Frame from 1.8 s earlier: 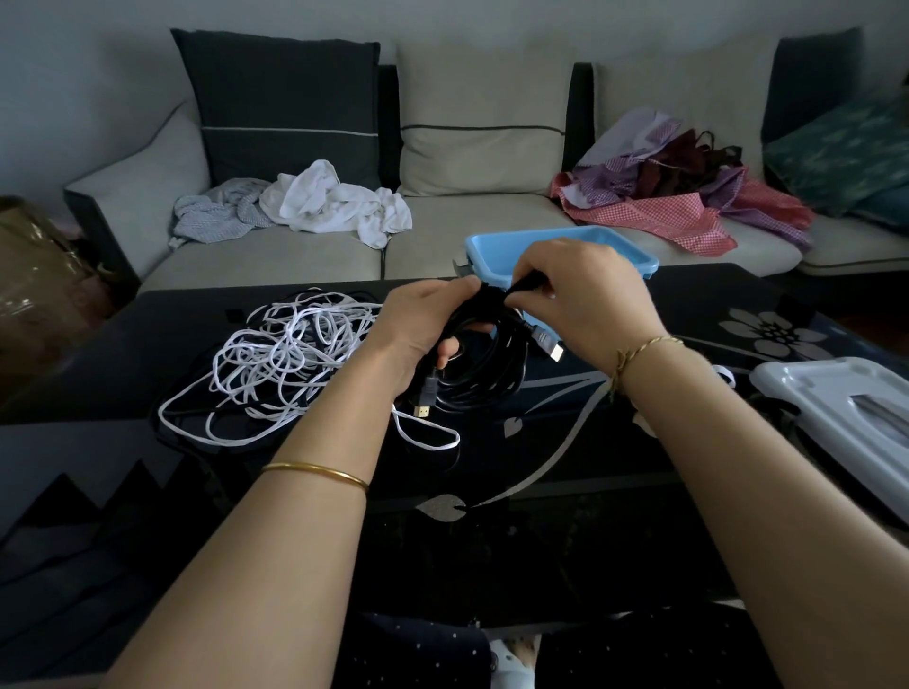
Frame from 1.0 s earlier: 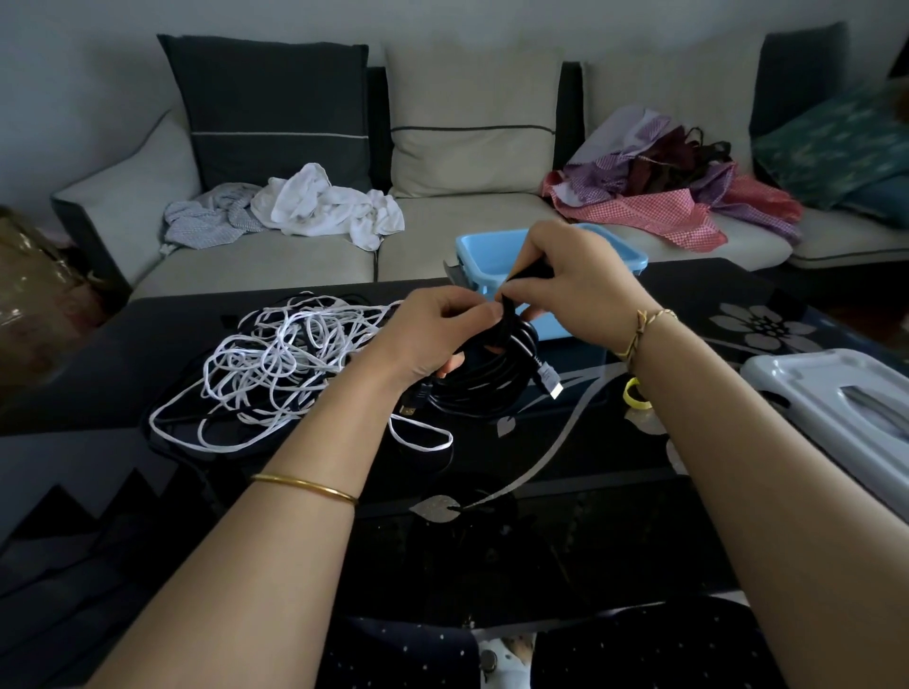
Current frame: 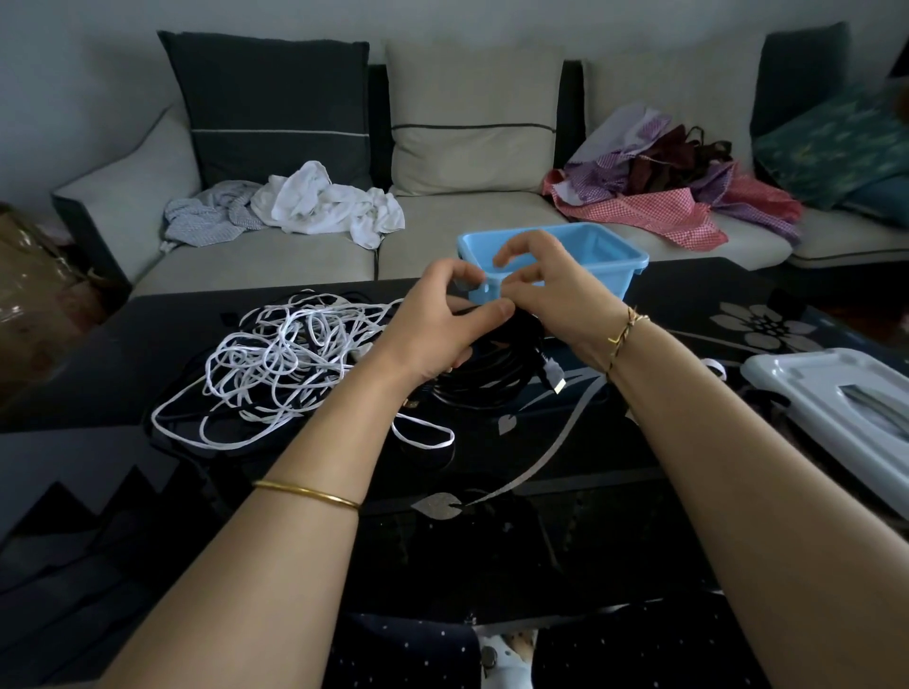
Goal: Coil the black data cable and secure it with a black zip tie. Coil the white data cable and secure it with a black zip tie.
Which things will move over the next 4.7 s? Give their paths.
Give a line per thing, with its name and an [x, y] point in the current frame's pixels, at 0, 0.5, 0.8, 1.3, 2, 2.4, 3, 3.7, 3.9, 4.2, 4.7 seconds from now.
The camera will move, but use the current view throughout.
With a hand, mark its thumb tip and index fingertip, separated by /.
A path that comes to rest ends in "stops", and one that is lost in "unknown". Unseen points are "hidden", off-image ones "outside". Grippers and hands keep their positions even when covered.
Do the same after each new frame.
black data cable: [491, 369] [503, 370] [506, 373] [492, 357] [487, 359] [493, 369] [510, 404] [544, 367] [553, 373] [560, 372] [571, 371]
white data cable with plug: [288, 361] [288, 361] [288, 361] [288, 361] [288, 361] [288, 361] [288, 361] [288, 361] [288, 361] [288, 361] [325, 345]
black tie strap: [504, 310] [504, 304] [511, 303] [511, 296] [479, 290] [484, 295] [512, 346] hidden hidden hidden hidden
left hand: [506, 301]/[485, 278] [527, 334]/[499, 292] [525, 332]/[509, 309] [497, 312]/[482, 305] [478, 304]/[475, 304] [486, 309]/[486, 310] [500, 354]/[502, 355] [470, 340]/[482, 334] [401, 329]/[408, 312] [319, 339]/[335, 317] [336, 347]/[317, 348]
right hand: [505, 291]/[491, 265] [516, 288]/[507, 290] [524, 286]/[517, 284] [550, 277]/[536, 263] [491, 290]/[499, 304] [493, 288]/[506, 292] [558, 288]/[530, 305] [573, 365]/[584, 373] [577, 355]/[582, 371] [532, 333]/[545, 307] [382, 328]/[400, 312]

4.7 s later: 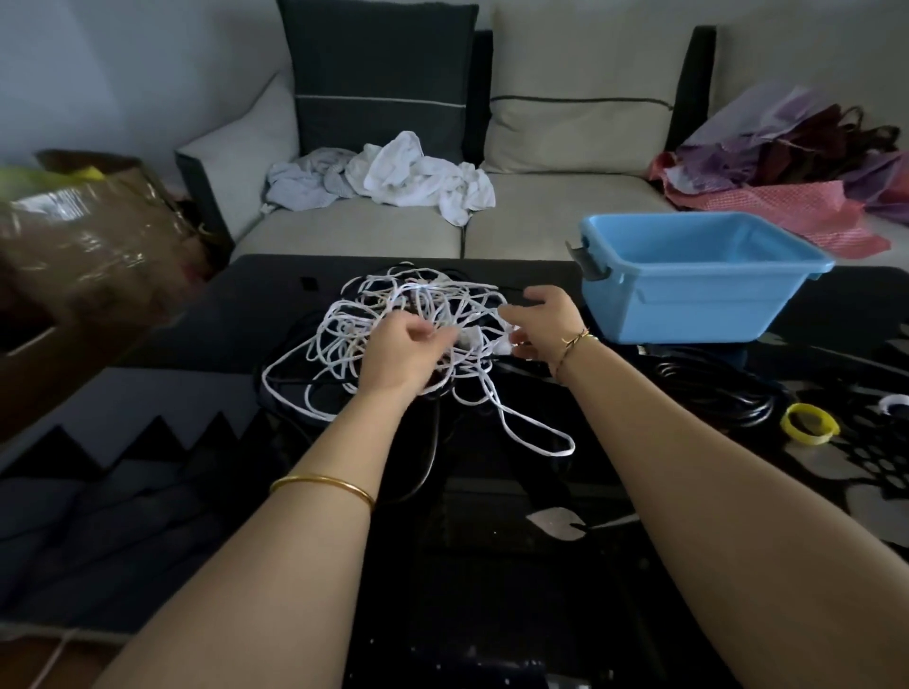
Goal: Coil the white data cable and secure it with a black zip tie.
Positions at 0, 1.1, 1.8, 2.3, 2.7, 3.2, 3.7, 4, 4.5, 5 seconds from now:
white data cable with plug: [440, 324] [468, 317] [517, 321] [520, 328] [505, 319] [483, 318] [522, 309] [545, 317] [463, 297] [505, 320]
left hand: [454, 328]/[431, 326] [432, 281]/[424, 246] [492, 346]/[474, 310] [501, 337]/[490, 335] [502, 285]/[501, 290] [451, 249]/[458, 251] [486, 190]/[550, 221] [576, 214]/[634, 217] [446, 231]/[452, 210] [525, 237]/[553, 233]
right hand: [500, 312]/[516, 295] [574, 194]/[556, 197] [570, 155]/[540, 168] [589, 227]/[578, 242] [530, 270]/[529, 281] [515, 300]/[518, 307] [573, 168]/[558, 179] [604, 202]/[597, 215] [484, 368]/[508, 399] [574, 214]/[564, 213]

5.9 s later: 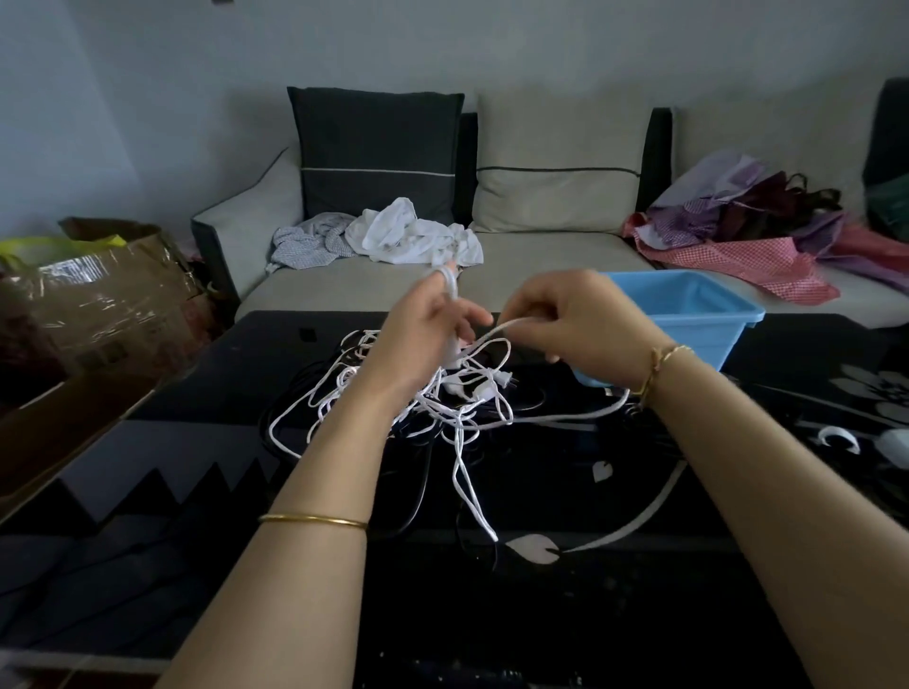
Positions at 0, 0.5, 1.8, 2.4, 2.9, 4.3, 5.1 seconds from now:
white data cable with plug: [457, 348] [482, 353] [482, 368] [441, 358] [488, 395] [440, 349] [486, 378]
left hand: [458, 288]/[483, 291] [496, 280]/[549, 283] [504, 295]/[554, 306] [412, 265]/[444, 298] [530, 345]/[534, 375] [397, 264]/[439, 261] [495, 309]/[492, 348]
right hand: [500, 326]/[498, 329] [507, 313]/[498, 326] [539, 269]/[546, 294] [476, 414]/[493, 428] [536, 324]/[533, 322] [449, 383]/[445, 400] [516, 334]/[518, 338]

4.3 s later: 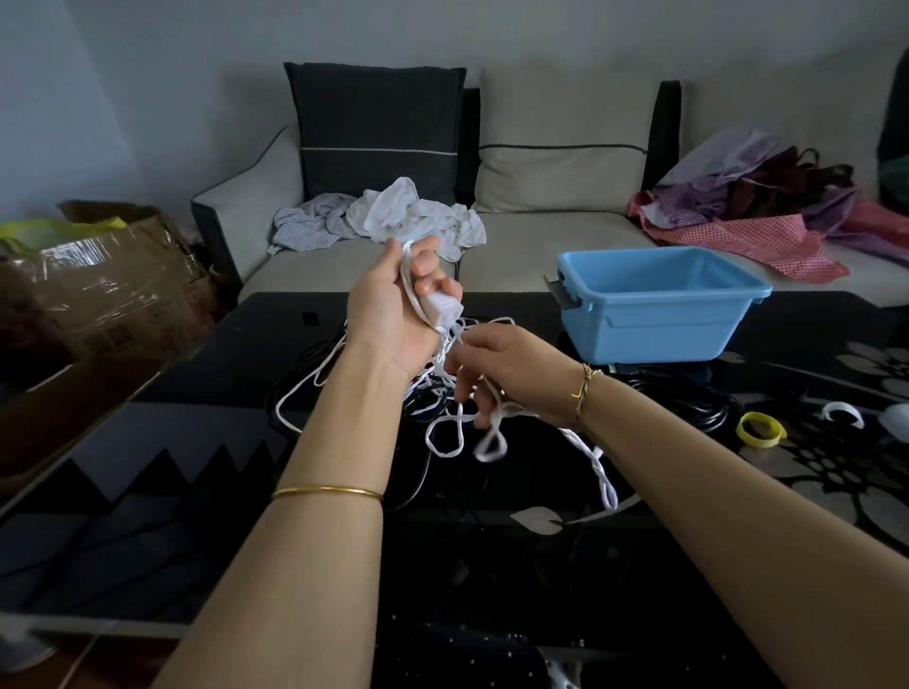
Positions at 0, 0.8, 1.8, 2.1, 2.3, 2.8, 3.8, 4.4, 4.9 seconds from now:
white data cable with plug: [445, 324] [491, 352] [455, 337] [457, 331] [453, 325] [463, 339] [449, 325] [499, 371] [503, 363]
left hand: [400, 238]/[442, 234] [500, 283]/[496, 322] [424, 254]/[462, 267] [408, 238]/[447, 248] [389, 224]/[428, 224] [446, 245]/[483, 263] [417, 231]/[441, 243] [551, 312]/[530, 356] [506, 328]/[491, 362]
right hand: [453, 358]/[450, 375] [521, 308]/[523, 312] [536, 339]/[529, 342] [559, 363]/[559, 370] [550, 378]/[552, 378] [597, 347]/[574, 340] [486, 391]/[482, 400] [540, 315]/[527, 280] [518, 336]/[533, 267]

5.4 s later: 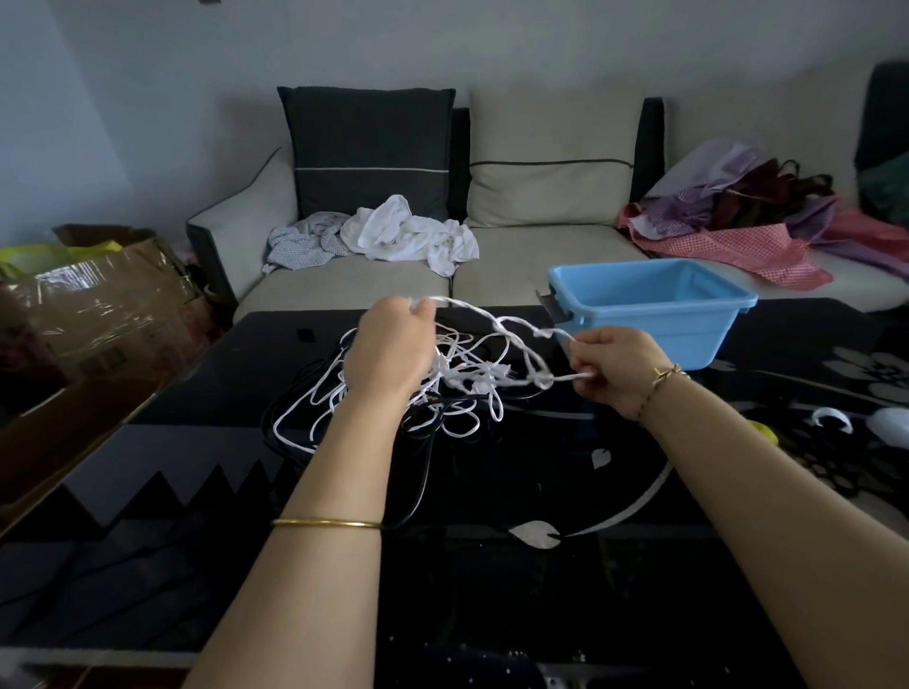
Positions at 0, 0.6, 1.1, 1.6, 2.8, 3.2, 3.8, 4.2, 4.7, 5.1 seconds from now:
white data cable with plug: [476, 358] [478, 360] [458, 360] [433, 332] [485, 375] [474, 356] [413, 338] [413, 344] [429, 366] [391, 355]
left hand: [420, 292]/[422, 329] [441, 270]/[456, 304] [449, 292]/[477, 322] [390, 259]/[426, 243] [524, 318]/[519, 357] [483, 280]/[522, 312] [350, 253]/[398, 258] [373, 256]/[421, 274] [389, 283]/[431, 302] [267, 252]/[316, 252]
right hand: [565, 347]/[568, 348] [594, 400]/[572, 397] [526, 338]/[532, 339] [504, 358]/[504, 365] [552, 296]/[531, 282] [508, 338]/[502, 345] [502, 366]/[511, 358] [523, 410]/[512, 400] [481, 351]/[472, 359] [568, 423]/[572, 430]

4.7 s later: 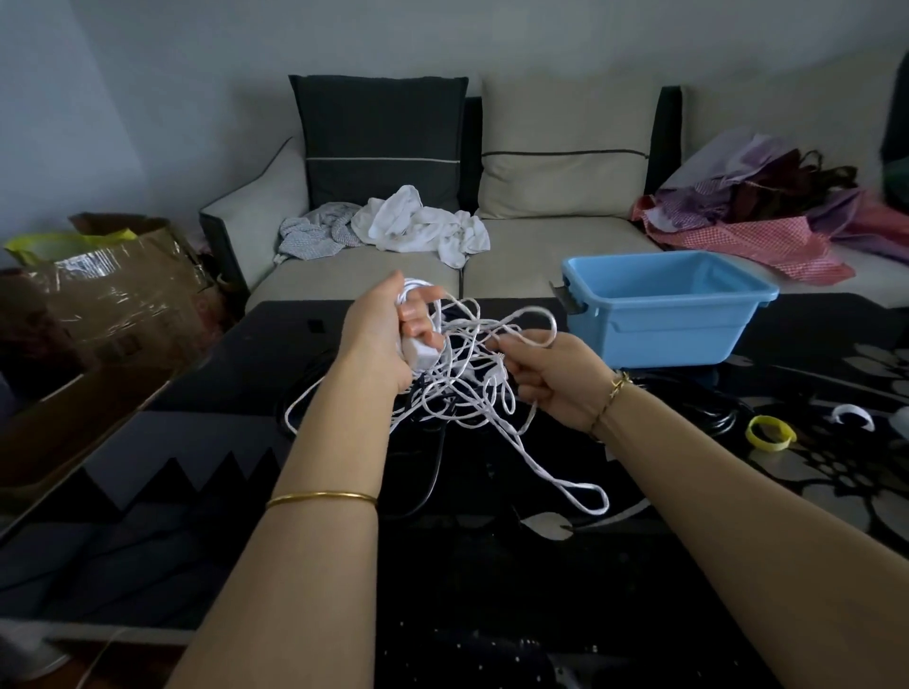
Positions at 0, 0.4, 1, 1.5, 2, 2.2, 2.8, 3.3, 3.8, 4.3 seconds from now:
white data cable with plug: [443, 355] [405, 344] [450, 349] [440, 344] [429, 330] [418, 333] [427, 338] [499, 351] [461, 344] [453, 347]
left hand: [404, 271]/[447, 291] [284, 239]/[332, 239] [447, 253]/[484, 291] [404, 246]/[452, 258] [361, 245]/[412, 237] [331, 263]/[386, 259] [357, 252]/[382, 253] [526, 285]/[542, 354] [459, 257]/[499, 288] [423, 242]/[471, 264]
right hand: [495, 342]/[487, 350] [582, 416]/[586, 422] [496, 299]/[499, 287] [491, 331]/[485, 341] [526, 292]/[512, 327] [509, 334]/[522, 346] [454, 406]/[457, 436] [538, 292]/[542, 291] [541, 337]/[545, 338] [527, 396]/[522, 404]

